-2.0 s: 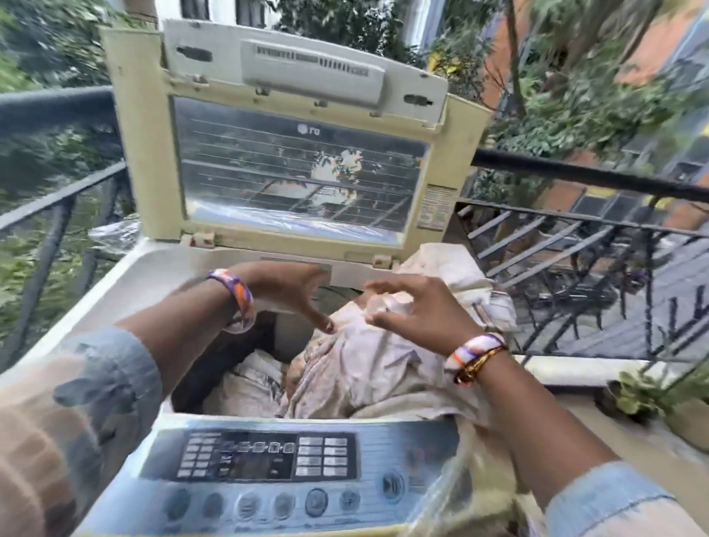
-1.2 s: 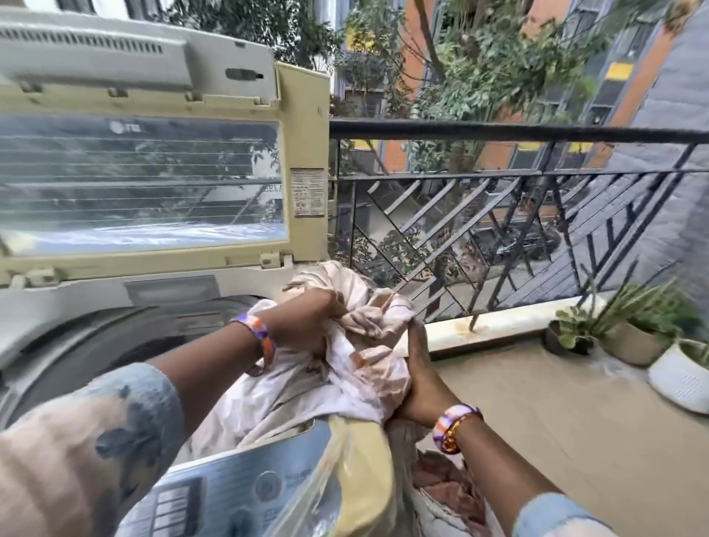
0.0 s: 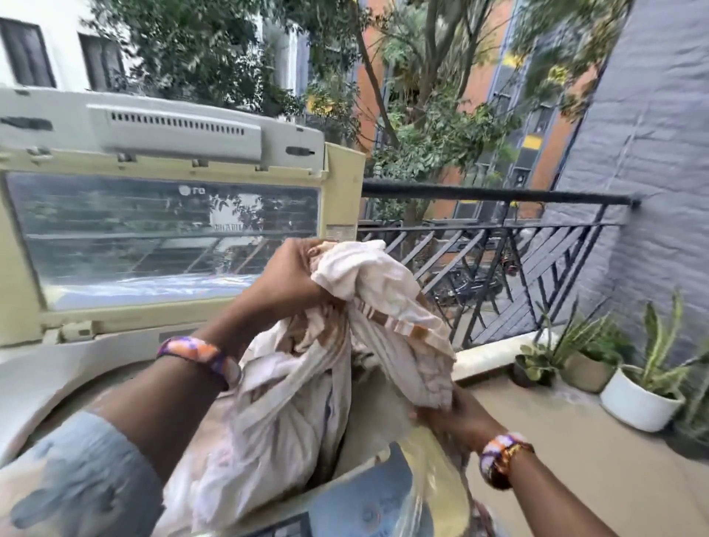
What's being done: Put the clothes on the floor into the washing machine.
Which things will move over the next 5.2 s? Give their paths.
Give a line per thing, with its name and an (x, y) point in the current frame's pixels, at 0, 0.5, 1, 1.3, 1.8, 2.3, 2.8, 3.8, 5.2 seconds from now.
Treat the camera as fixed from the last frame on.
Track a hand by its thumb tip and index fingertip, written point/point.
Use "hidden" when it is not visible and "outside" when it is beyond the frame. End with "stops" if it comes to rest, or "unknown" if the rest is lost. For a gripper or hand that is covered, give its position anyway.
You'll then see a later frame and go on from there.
cream sheet with brown stripes: (316, 360) (275, 340) (217, 360) (228, 375) (205, 409) (221, 479) (221, 479) (221, 479) hidden
rust-orange and light grey cloth: (489, 533) (489, 533) (489, 533) (489, 533) (489, 533) (489, 533) (489, 533) (489, 533) outside
left hand: (357, 298)/(365, 260) (270, 358)/(251, 221) (164, 286)/(158, 233) (191, 303)/(198, 242) (194, 320)/(174, 242) (196, 457)/(207, 382) (212, 435)/(220, 390) (524, 464)/(503, 454) outside
right hand: (406, 422)/(411, 395) (337, 230)/(324, 247) (342, 393)/(333, 317) (358, 362)/(354, 354) (213, 319)/(208, 296) (271, 390)/(270, 378) (268, 410)/(262, 394) (523, 440)/(513, 447) outside

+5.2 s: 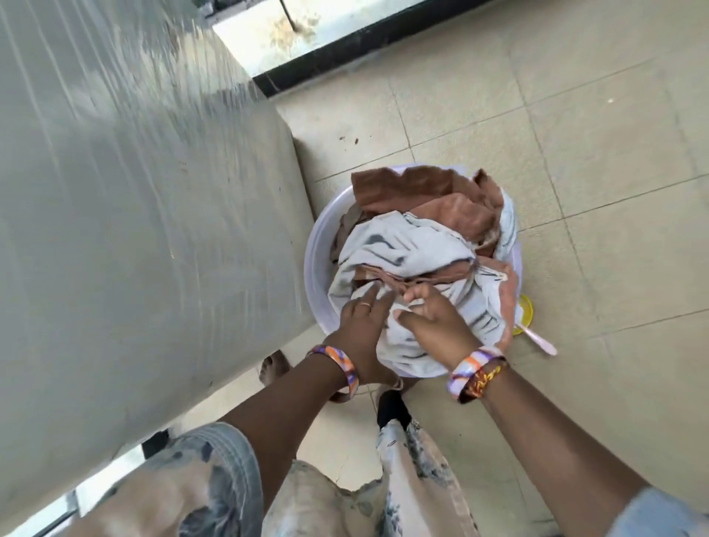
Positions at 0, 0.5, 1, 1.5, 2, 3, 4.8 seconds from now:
rust-orange and light grey cloth: (423, 260) (423, 268) (420, 260) (390, 365) hidden hidden hidden
left hand: (402, 376)/(395, 294) (390, 333)/(381, 318) (356, 294)/(368, 299) (275, 233)/(275, 244) unknown
right hand: (394, 312)/(401, 306) (428, 273)/(456, 214) (383, 285)/(395, 291) (308, 440)/(348, 267) unknown

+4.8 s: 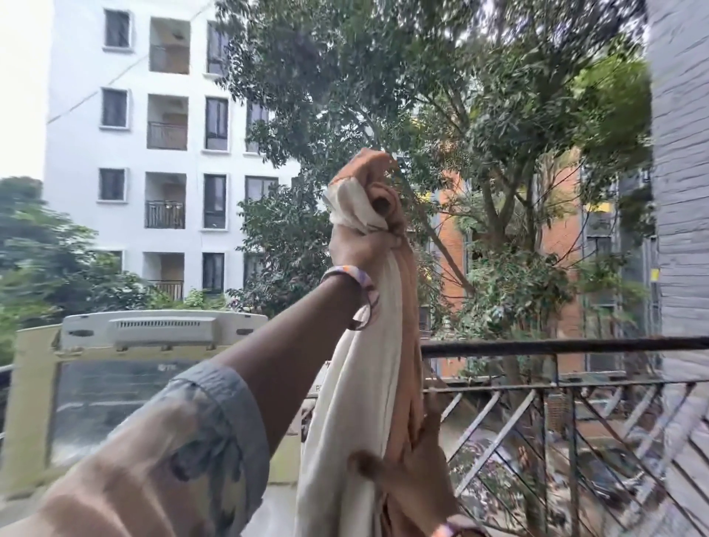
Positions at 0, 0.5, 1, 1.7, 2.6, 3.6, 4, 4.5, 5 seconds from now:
rust-orange and light grey cloth: (366, 365) (312, 384) outside outside outside (146, 511) (184, 470) (134, 454) outside
right hand: (347, 467)/(425, 388) (352, 351)/(359, 342) (137, 509)/(150, 473) outside outside (179, 411)/(204, 363) outside/(275, 508) (189, 355)/(207, 360) outside

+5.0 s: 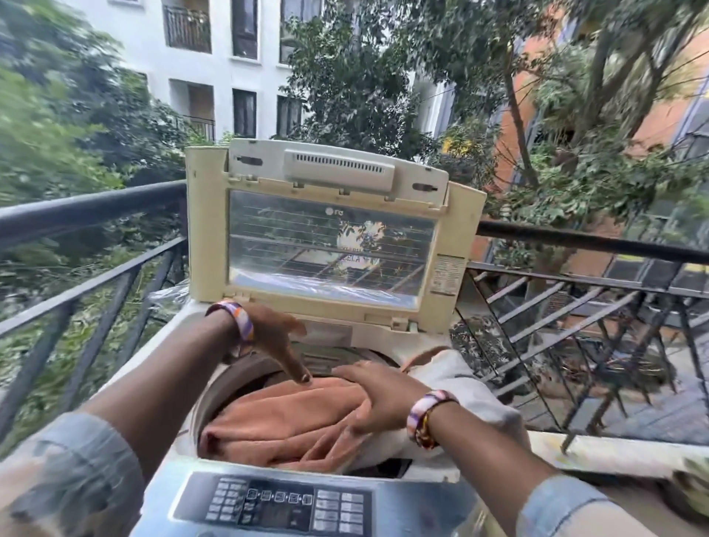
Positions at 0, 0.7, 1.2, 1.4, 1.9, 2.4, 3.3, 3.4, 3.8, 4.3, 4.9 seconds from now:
rust-orange and light grey cloth: (338, 421) (436, 426) (441, 426) (447, 422) (387, 328) (366, 401) (395, 399) (402, 400) (394, 395) (291, 405) (308, 444)
left hand: (307, 380)/(307, 331) (466, 436)/(460, 352) (444, 403)/(451, 370) (461, 396)/(466, 384) (394, 322)/(396, 285) (212, 418)/(200, 442) (448, 426)/(459, 367) (435, 425)/(450, 374) (411, 372)/(423, 376) (277, 389)/(271, 381) (266, 449)/(249, 451)
right hand: (348, 426)/(332, 366) (510, 503)/(523, 417) (479, 464)/(469, 420) (479, 433)/(497, 386) (477, 283)/(465, 278) (349, 469)/(328, 430) (499, 487)/(477, 394) (474, 462)/(460, 398) (483, 376)/(464, 360) (313, 360)/(311, 355) (354, 412)/(341, 414)

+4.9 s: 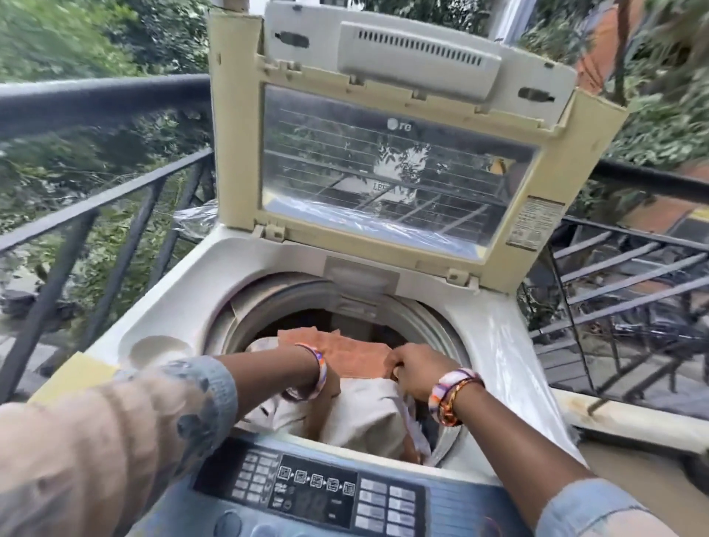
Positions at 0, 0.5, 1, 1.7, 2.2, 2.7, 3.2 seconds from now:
rust-orange and light grey cloth: (343, 399) (338, 418) (331, 421) (355, 391) (355, 391) hidden hidden
left hand: (298, 402)/(280, 400) (309, 411)/(317, 406) (307, 413)/(297, 409) (528, 341)/(505, 317) (675, 480)/(640, 463) outside outside
right hand: (398, 372)/(381, 371) (368, 395)/(358, 387) (361, 424)/(345, 404) (541, 319)/(523, 305) (674, 463)/(681, 471) outside outside

